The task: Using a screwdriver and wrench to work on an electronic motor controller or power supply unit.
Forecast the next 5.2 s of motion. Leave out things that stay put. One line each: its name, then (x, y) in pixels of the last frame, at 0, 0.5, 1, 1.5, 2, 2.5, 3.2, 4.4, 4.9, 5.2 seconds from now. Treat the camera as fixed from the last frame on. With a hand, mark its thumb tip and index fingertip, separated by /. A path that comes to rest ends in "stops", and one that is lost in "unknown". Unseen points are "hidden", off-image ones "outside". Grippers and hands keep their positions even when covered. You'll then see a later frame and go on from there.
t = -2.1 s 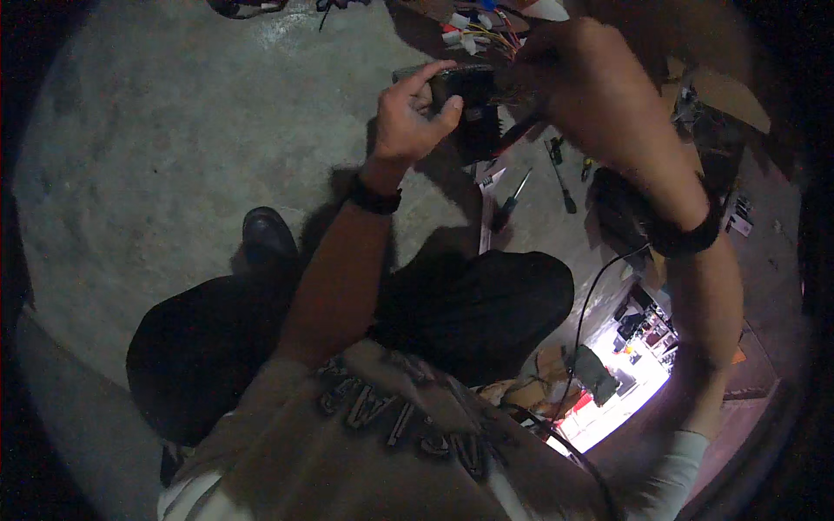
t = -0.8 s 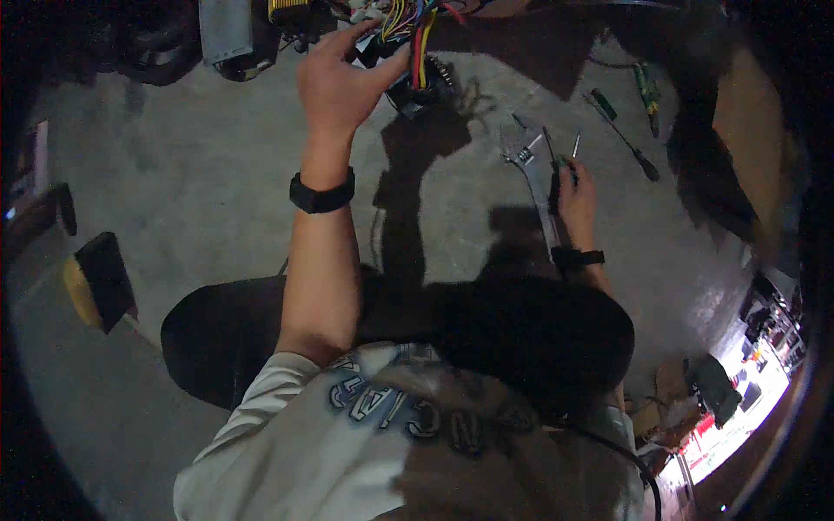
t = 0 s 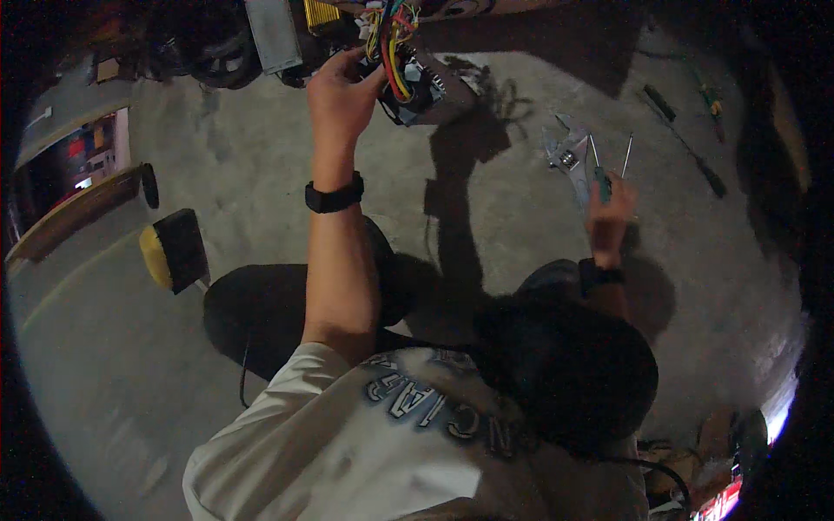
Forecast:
finned metal motor controller with colored wires: (420, 86) (441, 84) (457, 82) (420, 100) (400, 110) (389, 124) (390, 124) (373, 100) (334, 120) (339, 117)
black and red-handled screwdriver: (624, 169) (624, 169) (624, 169) (624, 169) (624, 169) (624, 169) (624, 182) (417, 71) (363, 85) (352, 84)
left hand: (388, 64)/(368, 54) (385, 69)/(367, 63) (374, 68)/(354, 66) (337, 113)/(324, 105) (335, 130)/(319, 124) (326, 149)/(318, 136) (334, 145)/(357, 135) (356, 158)/(366, 161) (315, 122)/(316, 118) (387, 115)/(387, 103)
right hand: (595, 184)/(606, 172) (594, 183)/(604, 175) (589, 181)/(603, 171) (591, 180)/(603, 171) (594, 178)/(607, 170) (596, 178)/(606, 169) (616, 190)/(623, 177) (461, 82)/(456, 61) (397, 82)/(395, 65) (377, 82)/(379, 67)

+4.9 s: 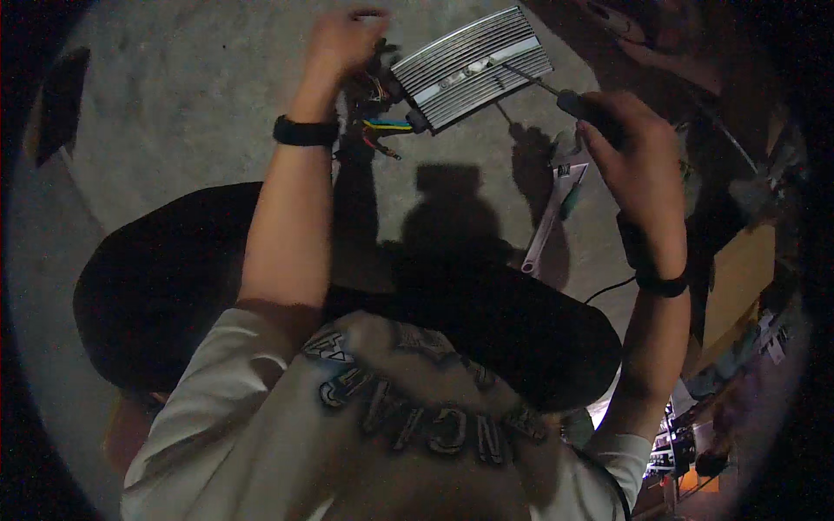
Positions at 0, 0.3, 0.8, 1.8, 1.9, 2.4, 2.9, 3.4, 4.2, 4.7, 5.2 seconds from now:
finned metal motor controller with colored wires: (472, 68) (475, 66) (470, 63) (467, 63) (464, 63) (466, 62) (488, 72) (498, 74) (481, 67) (481, 66) (474, 63)
green-handled screwdriver: (575, 191) (575, 191) (575, 191) (575, 191) (575, 191) (575, 191) (575, 191) (575, 191) (619, 195) (555, 90) (540, 77)
black and red-handled screwdriver: (569, 102) (551, 81) (529, 67) (488, 43) (480, 42) (482, 43) (625, 180) (602, 190) (585, 185) stops
left hand: (386, 22)/(378, 13) (477, 72)/(481, 57) (494, 70)/(493, 57) (496, 70)/(498, 58) (496, 70)/(497, 57) (499, 71)/(500, 58) (496, 70)/(487, 51) (491, 64)/(482, 46) (493, 67)/(488, 55) (498, 71)/(497, 56) (498, 71)/(498, 56)
right hand: (589, 124)/(592, 102) (572, 102)/(576, 85) (559, 90)/(564, 75) (561, 74)/(570, 48) (562, 75)/(572, 50) (569, 77)/(578, 55) (641, 206)/(640, 204) (588, 207)/(596, 209) (602, 195)/(612, 197) (571, 109)/(574, 88) (554, 95)/(554, 74)

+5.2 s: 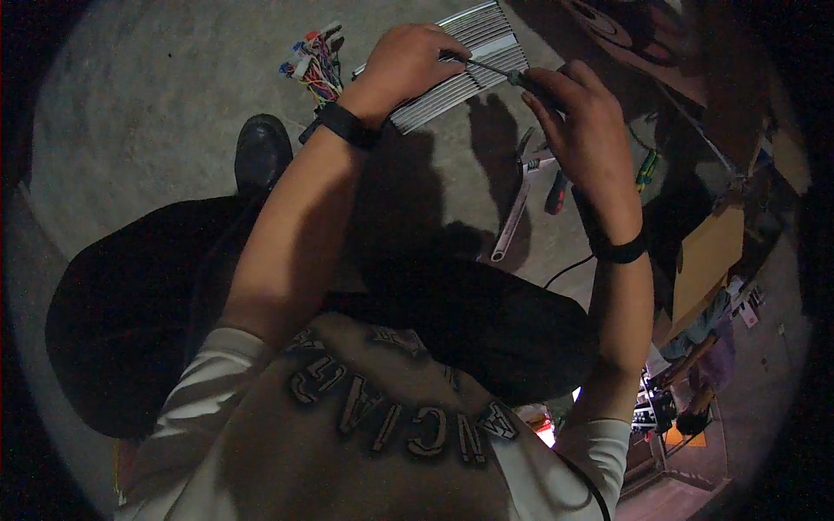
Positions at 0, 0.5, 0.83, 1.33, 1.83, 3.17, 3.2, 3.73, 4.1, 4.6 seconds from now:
green-handled screwdriver: (519, 79) (517, 78) (506, 73) (477, 61) (479, 60) hidden hidden hidden (493, 70) (587, 139)
left hand: (463, 68)/(463, 52) (464, 68)/(461, 54) (466, 69)/(463, 55) (468, 74)/(465, 60) (467, 81)/(470, 69) (469, 75)/(473, 73) (471, 75)/(474, 73) (460, 78)/(465, 76) (466, 71)/(461, 64) (459, 65)/(449, 51)
right hand: (534, 99)/(534, 77) (534, 99)/(530, 74) (537, 93)/(519, 74) (515, 92)/(512, 83) (500, 91)/(511, 91) (507, 84)/(515, 85) (509, 84)/(515, 83) (494, 90)/(502, 88) (495, 89)/(507, 88) (578, 137)/(586, 131)

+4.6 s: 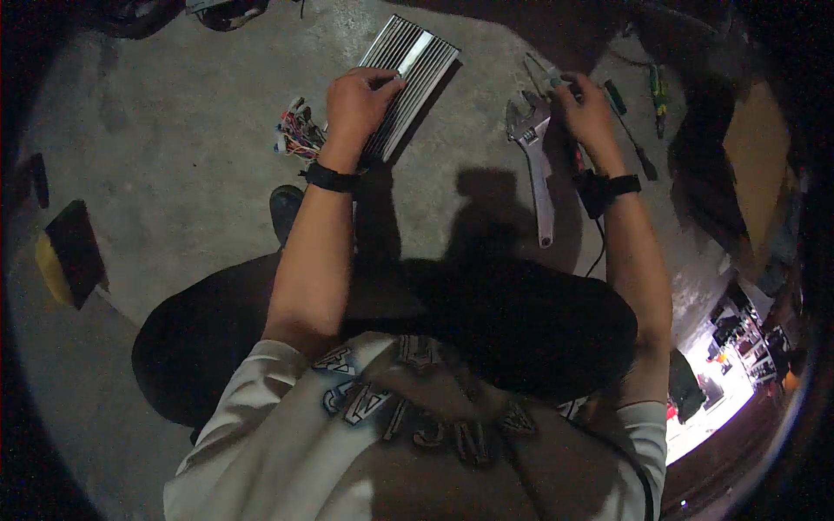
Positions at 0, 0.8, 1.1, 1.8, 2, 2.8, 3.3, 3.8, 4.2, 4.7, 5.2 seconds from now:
finned metal motor controller with colored wires: (395, 86) (384, 88) (382, 85) (385, 87) (381, 85) (399, 93) (419, 88) (397, 100) (370, 129) (355, 138) (365, 136)
green-handled screwdriver: (556, 82) (537, 95) (535, 95) (553, 89) stops
left hand: (401, 81)/(389, 74) (391, 90)/(338, 76) (381, 84)/(344, 76) (387, 87)/(337, 71) (387, 87)/(340, 71) (389, 99)/(351, 79) (393, 64)/(351, 67) (373, 75)/(343, 79) (339, 108)/(324, 107) (328, 128)/(314, 123) (340, 127)/(322, 121)
right hand: (555, 86)/(564, 76) (548, 102)/(555, 92) (544, 101)/(554, 91) (441, 66)/(436, 39) (433, 71)/(429, 49) (458, 94)/(455, 71) (483, 114)/(470, 91) (468, 135)/(446, 114) (431, 178)/(409, 158) (462, 152)/(447, 135) (575, 117)/(581, 108)

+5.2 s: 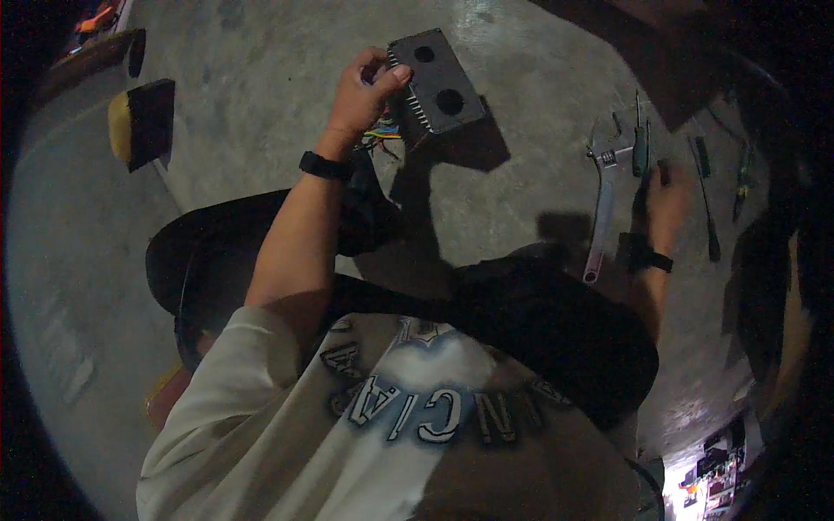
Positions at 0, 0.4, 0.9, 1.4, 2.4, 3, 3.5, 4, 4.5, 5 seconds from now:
finned metal motor controller with colored wires: (431, 89) (441, 75) (429, 70) (421, 54) (447, 66) (453, 67) (462, 69) (461, 69) (463, 69) (470, 73)
green-handled screwdriver: (640, 135) (640, 135) (640, 135) (640, 135) (663, 158) (571, 53) (556, 37) (562, 40) (561, 42) (556, 47)
black and red-handled screwdriver: (649, 175) (655, 161) (651, 164) (646, 171) (640, 143) stops
left hand: (407, 68)/(395, 62) (410, 49)/(406, 49) (385, 40)/(394, 37) (385, 31)/(395, 31) (421, 35)/(410, 38) (444, 42)/(420, 40) (454, 44)/(433, 39) (463, 42)/(432, 38) (462, 47)/(430, 41) (475, 53)/(441, 40)
right hand: (659, 167)/(668, 161) (649, 162)/(659, 157) (644, 162)/(652, 154) (638, 162)/(652, 159) (663, 157)/(676, 159) (626, 23)/(628, 6) outside (586, 6)/outside (587, 6)/outside outside

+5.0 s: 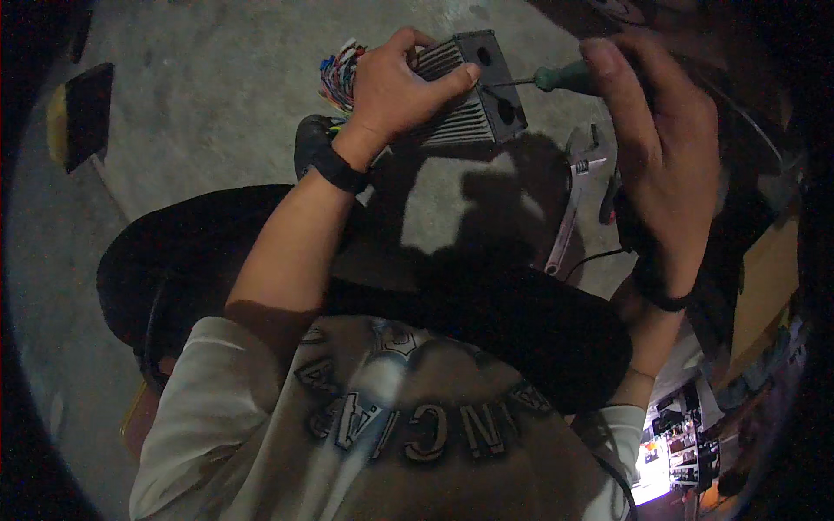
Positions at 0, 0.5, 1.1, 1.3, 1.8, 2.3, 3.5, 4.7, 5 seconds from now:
left hand: (471, 74)/(428, 49) (473, 66)/(427, 46) (466, 63)/(426, 43) (476, 67)/(427, 43) (481, 66)/(434, 44) (476, 68)/(434, 45) (468, 59)/(431, 42) stops
right hand: (592, 56)/(598, 51) (602, 97)/(590, 73) (600, 59)/(599, 29) (593, 60)/(586, 22) (606, 74)/(603, 39) (614, 91)/(603, 51) (606, 85)/(615, 48) (609, 86)/(618, 66) (601, 89)/(607, 52)

